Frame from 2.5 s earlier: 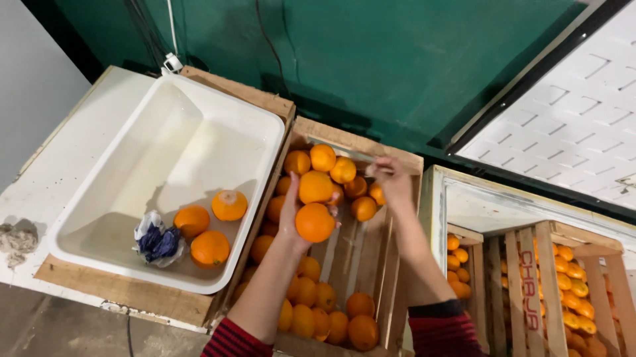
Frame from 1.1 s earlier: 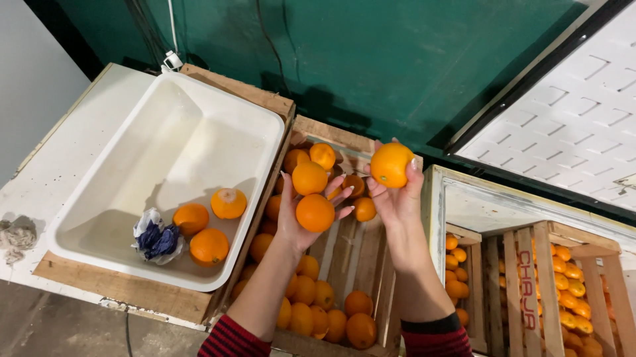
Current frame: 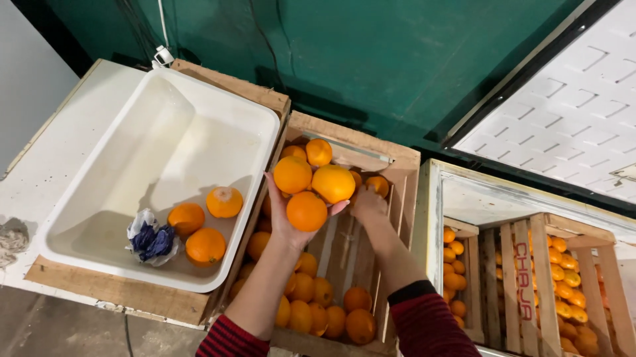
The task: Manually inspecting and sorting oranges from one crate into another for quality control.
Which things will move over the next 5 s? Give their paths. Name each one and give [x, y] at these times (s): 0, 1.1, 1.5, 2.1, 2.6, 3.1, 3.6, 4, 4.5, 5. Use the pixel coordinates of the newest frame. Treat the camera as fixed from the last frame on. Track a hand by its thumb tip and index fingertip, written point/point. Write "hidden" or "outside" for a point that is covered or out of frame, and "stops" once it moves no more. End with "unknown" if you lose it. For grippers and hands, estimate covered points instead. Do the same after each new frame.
orange: [306, 211] [318, 216] [371, 221] [508, 291] hidden hidden hidden hidden hidden hidden
orange: [292, 175] [306, 178] [362, 180] [514, 263] hidden hidden hidden hidden hidden hidden
orange: [333, 183] [344, 190] [407, 202] hidden hidden hidden hidden hidden hidden hidden
orange: hidden [380, 199] [452, 193] [539, 285] hidden hidden hidden hidden hidden hidden
orange: [377, 186] [377, 186] [377, 186] [377, 186] [377, 186] [377, 186] [371, 182] [365, 178] [357, 173] [335, 201]
left hand: [264, 173]/[309, 160] [278, 173]/[327, 165] [333, 172]/[385, 175] [508, 247]/[517, 268] [470, 257]/[444, 267] [466, 209]/[456, 211] [307, 181]/[315, 185] [310, 184]/[317, 186] [307, 178]/[324, 184] [320, 180]/[338, 180]
right hand: [352, 211]/[364, 187] [356, 201]/[377, 187] [456, 203]/[475, 179] [550, 283]/[566, 287] [482, 285]/[472, 284] [497, 233]/[497, 229] [352, 168]/[359, 159] [362, 187]/[365, 169] [359, 187]/[360, 160] [343, 176]/[343, 152]

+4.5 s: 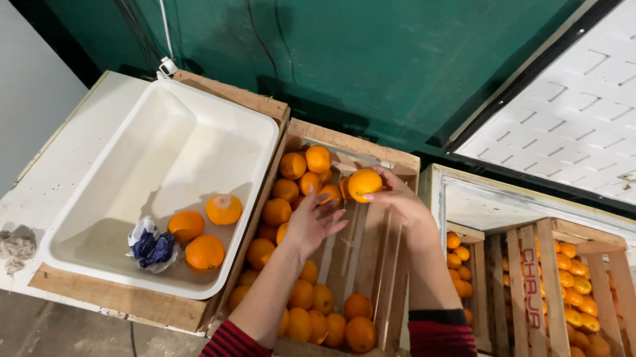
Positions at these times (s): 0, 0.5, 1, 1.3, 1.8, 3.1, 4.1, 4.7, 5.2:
orange: [365, 184] [341, 216] [329, 209] [324, 201] [324, 220] [310, 224] [298, 209] [300, 211] [323, 223]
orange: [345, 187] [345, 187] [348, 189] [357, 180] [393, 182] [311, 183] [278, 185] [277, 185] [307, 189]
orange: [329, 194] [329, 194] [329, 194] [329, 194] [329, 194] [378, 178] [313, 184] [315, 184] [346, 197]
orange: [317, 159] [317, 159] [317, 159] [317, 159] [317, 159] [317, 159] [321, 159] [348, 168] [404, 185]
left hand: [311, 191]/[329, 196] [325, 194]/[344, 194] [321, 195]/[333, 191] [308, 185]/[326, 186] [311, 186]/[327, 198] [285, 176]/[323, 172] [249, 190]/[290, 170] [248, 192]/[292, 169] [277, 190]/[321, 175]
right hand: [366, 199]/[367, 171] [349, 189]/[349, 163] [343, 200]/[352, 175] [359, 184]/[362, 169] [414, 154]/[400, 161] [396, 153]/[369, 158] [331, 162]/[341, 161] [362, 159]/[347, 158] [419, 188]/[399, 165]

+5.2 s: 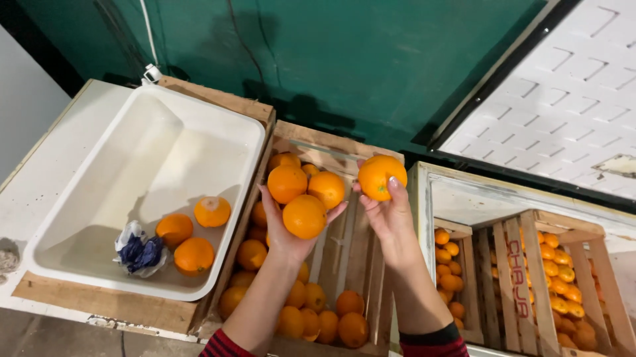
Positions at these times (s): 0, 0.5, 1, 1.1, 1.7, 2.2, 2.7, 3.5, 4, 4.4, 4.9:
orange: [304, 216] [447, 227] [477, 286] [466, 289] hidden hidden hidden hidden hidden hidden hidden
orange: [287, 183] [444, 189] [477, 261] [464, 266] hidden hidden hidden hidden hidden hidden hidden
orange: [326, 189] [481, 214] [491, 284] [477, 288] hidden hidden hidden hidden hidden hidden hidden
orange: [382, 177] [547, 217] [516, 278] [496, 282] hidden hidden hidden hidden hidden hidden hidden
orange: [293, 177] [293, 177] [293, 177] [293, 177] [293, 177] [293, 177] [293, 177] [294, 185] [250, 234] [255, 235] [249, 249]
orange: [285, 162] [285, 162] [285, 162] [285, 162] [285, 162] [285, 162] [285, 162] [285, 162] [264, 168] [273, 163] [295, 176]
left hand: [257, 185]/[301, 169] [419, 180]/[462, 190] [471, 248]/[480, 264] [459, 253]/[466, 270] [460, 222]/[446, 233] [408, 182]/[408, 188] [249, 200]/[264, 203] [235, 203]/[267, 210] [229, 205]/[246, 214] [239, 203]/[252, 218] [221, 200]/[271, 204]
right hand: [396, 177]/[377, 158] [524, 227]/[545, 207] [523, 284]/[511, 278] [504, 286]/[492, 282] [529, 275]/[516, 269] [506, 220]/[497, 214] [301, 186]/[302, 179] [301, 167]/[277, 178] [267, 162]/[269, 160] [267, 167]/[270, 152] [310, 146]/[277, 159]

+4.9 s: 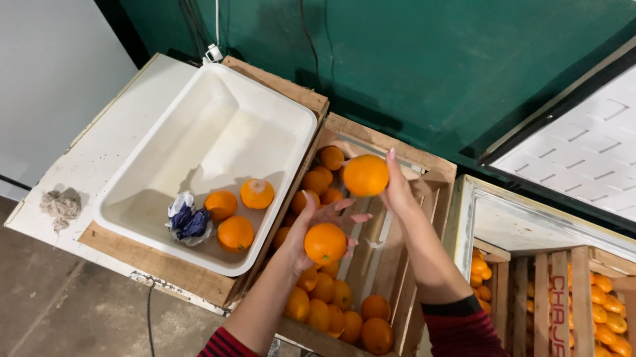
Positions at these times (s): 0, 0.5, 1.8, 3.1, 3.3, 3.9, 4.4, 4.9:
orange: [325, 243] [324, 246] [303, 229] [401, 281] [444, 317] outside [543, 331] [511, 289]
orange: [366, 175] [333, 206] [291, 189] [388, 219] [435, 250] [536, 317] [531, 291] [503, 263]
orange: [315, 181] hidden [333, 187] [426, 227] [464, 263] [531, 329] [546, 325] [472, 306]
orange: hidden hidden hidden [519, 236] [557, 269] outside [627, 328] hidden
left hand: [306, 190]/[353, 201] [312, 195]/[345, 205] [261, 187]/[323, 177] [378, 220]/[449, 246] [435, 251]/[506, 287] [567, 328]/outside [577, 301]/[572, 309] [543, 270]/[521, 261]
right hand: [397, 147]/[359, 156] [315, 185]/[323, 170] [336, 214]/[330, 203] [538, 250]/[499, 214] [587, 291]/[524, 248] outside/[626, 339] outside/[605, 321] [493, 302]/[501, 299]

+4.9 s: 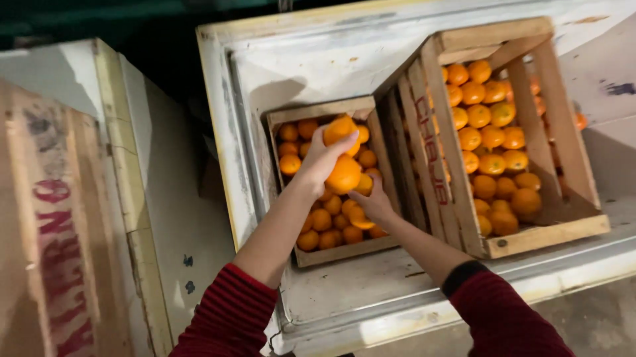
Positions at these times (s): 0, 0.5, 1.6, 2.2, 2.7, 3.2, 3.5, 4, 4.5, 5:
orange: [343, 174] [327, 164] [326, 160] [311, 148] [306, 148] [305, 150] [294, 144] [296, 140] [284, 131] [294, 132]
orange: [341, 134] [320, 128] hidden hidden hidden hidden hidden hidden hidden hidden
left hand: [353, 133]/[338, 128] [322, 122]/[321, 121] [323, 124]/[327, 131] [293, 121]/[309, 128] [281, 127]/[293, 132] [280, 133]/[294, 136] [265, 132]/[281, 132] [267, 130]/[283, 129] [256, 126]/[277, 118] [264, 123]/[287, 117]
right hand: [348, 190]/[366, 174] [350, 230]/[338, 208] [375, 213]/[374, 180] [370, 174]/[359, 152] [365, 154]/[373, 137] [359, 134]/[373, 139] [342, 134]/[366, 138] [330, 138]/[354, 127] [317, 155]/[343, 146] [364, 154]/[371, 134]

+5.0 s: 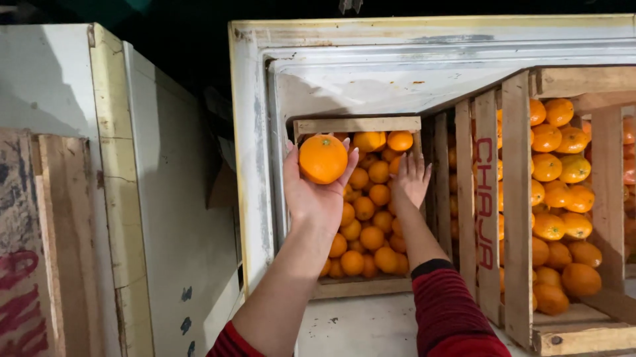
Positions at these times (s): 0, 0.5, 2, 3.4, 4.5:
left hand: [289, 145]/[317, 138] [288, 146]/[313, 137] [291, 145]/[316, 138] [290, 149]/[315, 140] [329, 159]/[330, 154]
right hand: [390, 172]/[403, 151] [342, 187]/[360, 164] [382, 192]/[388, 163] [342, 224]/[349, 193] [357, 214]/[355, 190]

